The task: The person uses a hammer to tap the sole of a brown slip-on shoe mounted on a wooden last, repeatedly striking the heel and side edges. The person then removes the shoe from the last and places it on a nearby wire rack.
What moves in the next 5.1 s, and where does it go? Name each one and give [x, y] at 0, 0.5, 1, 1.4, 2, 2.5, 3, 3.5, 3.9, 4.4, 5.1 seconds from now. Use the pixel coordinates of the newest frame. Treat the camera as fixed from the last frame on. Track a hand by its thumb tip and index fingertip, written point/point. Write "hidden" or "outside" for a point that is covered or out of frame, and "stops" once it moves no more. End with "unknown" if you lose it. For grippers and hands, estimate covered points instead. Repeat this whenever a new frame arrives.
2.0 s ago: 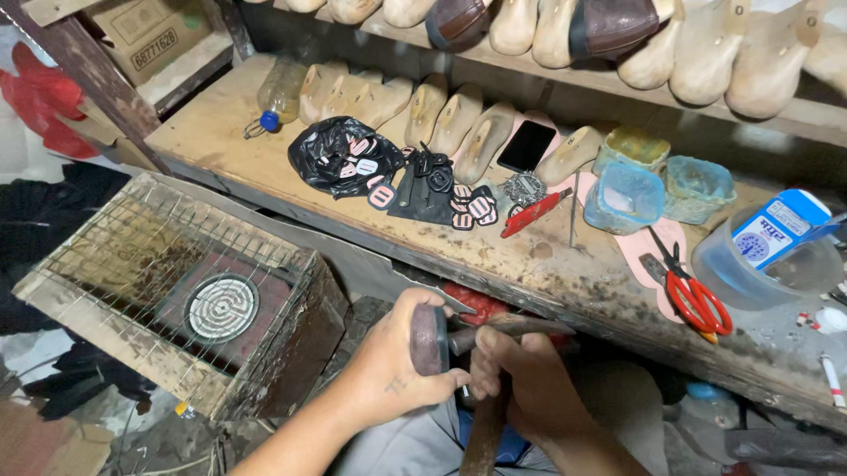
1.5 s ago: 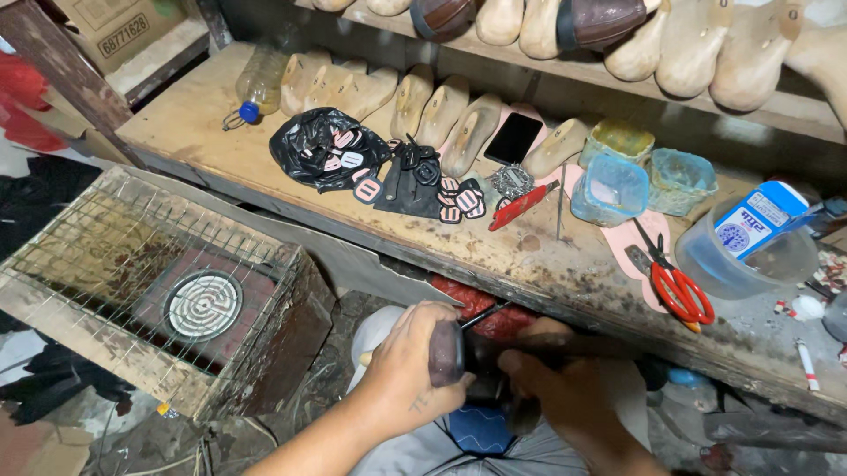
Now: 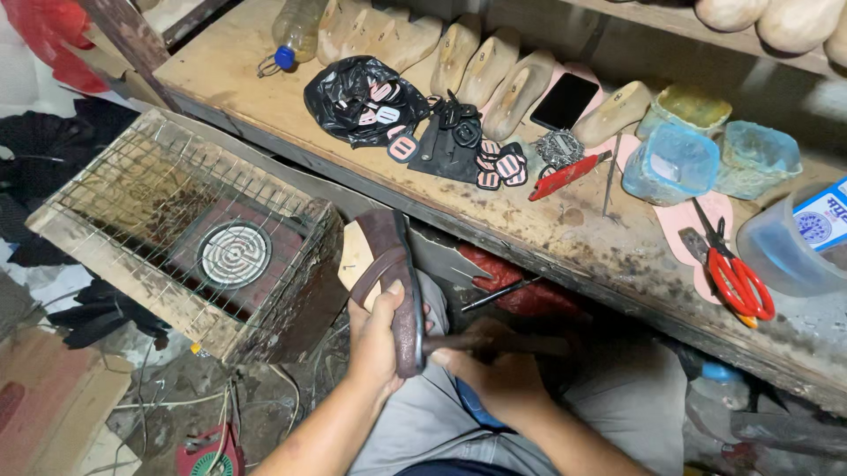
brown slip-on shoe on wooden last: [386, 284] [393, 290] [403, 298] [443, 271] [497, 323] [492, 328] [491, 331] [502, 342] [494, 316] [502, 325] [501, 324]
wooden-handled hammer: [490, 349] [470, 371] [482, 359] [524, 377] [653, 351] [617, 340] [550, 297] [541, 290] [606, 335] [635, 429] [561, 359]
left hand: [399, 288]/[397, 268] [403, 306]/[397, 278] [421, 326]/[398, 288] [440, 306]/[434, 253] [456, 266]/[451, 278] [448, 268]/[443, 272] [452, 274]/[448, 275] [458, 282]/[455, 283] [444, 283]/[441, 277] [461, 301]/[452, 289] [466, 302]/[452, 297]
right hand: [442, 355]/[460, 358] [453, 319]/[453, 339] [455, 314]/[463, 335] [476, 376]/[495, 310] [623, 358]/[625, 347] [569, 357]/[577, 346] [510, 325]/[522, 313] [510, 326]/[520, 318] [550, 337]/[552, 324] [554, 421]/[573, 411] [564, 419]/[578, 406]

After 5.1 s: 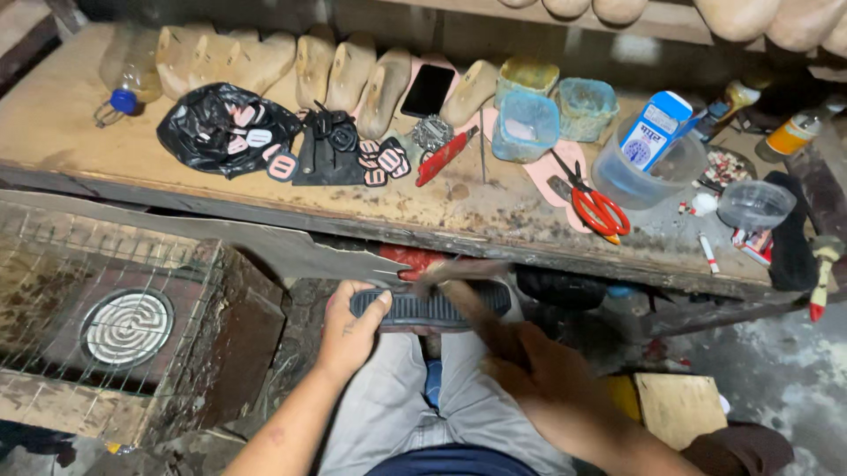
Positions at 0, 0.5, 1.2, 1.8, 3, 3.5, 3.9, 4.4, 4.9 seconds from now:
brown slip-on shoe on wooden last: [426, 308] [433, 307] [440, 309] [441, 305] [430, 310] [428, 315] [433, 319] [356, 372] [356, 372]
wooden-handled hammer: [483, 321] [568, 375] [565, 346] [615, 328] [495, 338] [504, 327] [484, 330] [459, 350] [435, 334]
left hand: [388, 297]/[375, 297] [389, 305]/[375, 301] [425, 335]/[436, 283] [423, 339]/[436, 282] [377, 303]/[375, 288] [383, 308]/[384, 295] [404, 349]/[387, 291] [332, 317]/[336, 298] [341, 320]/[339, 311]
right hand: [499, 373]/[508, 357] [523, 363]/[533, 352] [518, 360]/[538, 344] [592, 371]/[587, 362] [499, 379]/[509, 361] [486, 373]/[495, 340] [475, 366]/[472, 317] [432, 371]/[434, 375] [409, 351]/[416, 359]

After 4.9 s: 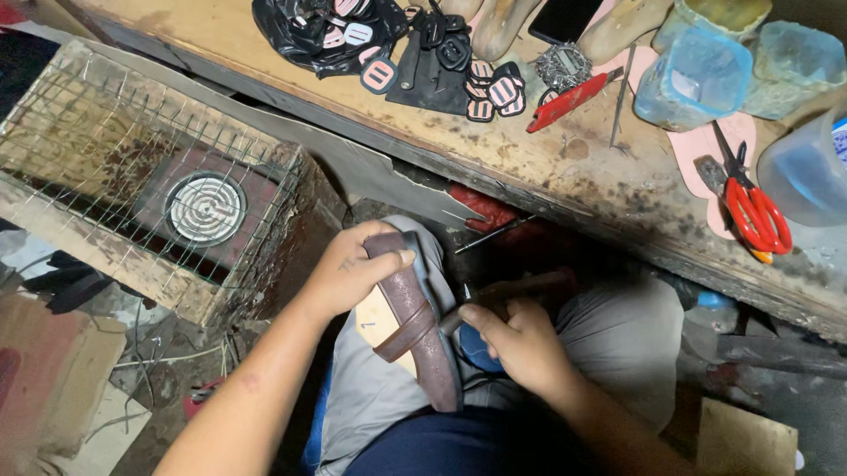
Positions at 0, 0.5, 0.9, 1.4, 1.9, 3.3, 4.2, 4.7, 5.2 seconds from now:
brown slip-on shoe on wooden last: [410, 319] [417, 320] [420, 319] [424, 318] [426, 318] [417, 312] [424, 311] [370, 270] [369, 270]
wooden-handled hammer: [500, 301] [495, 266] [477, 248] [522, 267] [497, 257] [484, 328] [469, 305] [500, 341] [465, 320]
left hand: [407, 262]/[406, 251] [422, 264]/[422, 252] [425, 259]/[423, 247] [428, 244]/[431, 243] [425, 230]/[426, 244] [411, 244]/[411, 237] [418, 237]/[419, 235] [334, 199]/[336, 196] [336, 202]/[334, 197]
right hand: [469, 312]/[472, 320] [462, 285]/[474, 299] [447, 282]/[457, 267] [483, 260]/[491, 276] [451, 270]/[467, 263] [460, 329]/[461, 292] [443, 298]/[447, 268] [470, 345]/[471, 313] [434, 315]/[435, 281]

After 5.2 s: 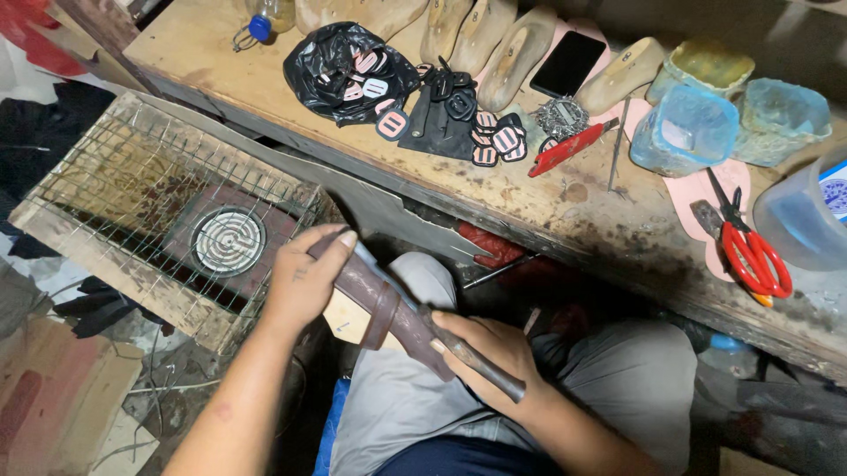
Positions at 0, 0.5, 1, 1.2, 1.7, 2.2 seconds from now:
brown slip-on shoe on wooden last: [377, 303] [379, 296] [408, 298] [406, 301] [445, 329] [437, 313]
wooden-handled hammer: [468, 354] [512, 388] [519, 288] [561, 325] [550, 375] [576, 292]
left hand: [349, 239]/[348, 233] [358, 237]/[354, 222] [427, 317]/[410, 245] [427, 329]/[409, 250] [464, 360]/[456, 290] [457, 344]/[447, 276]
right hand: [438, 348]/[440, 315] [480, 390]/[489, 380] [526, 310]/[535, 263] [510, 336]/[518, 309] [505, 365]/[500, 333] [531, 307]/[538, 284]

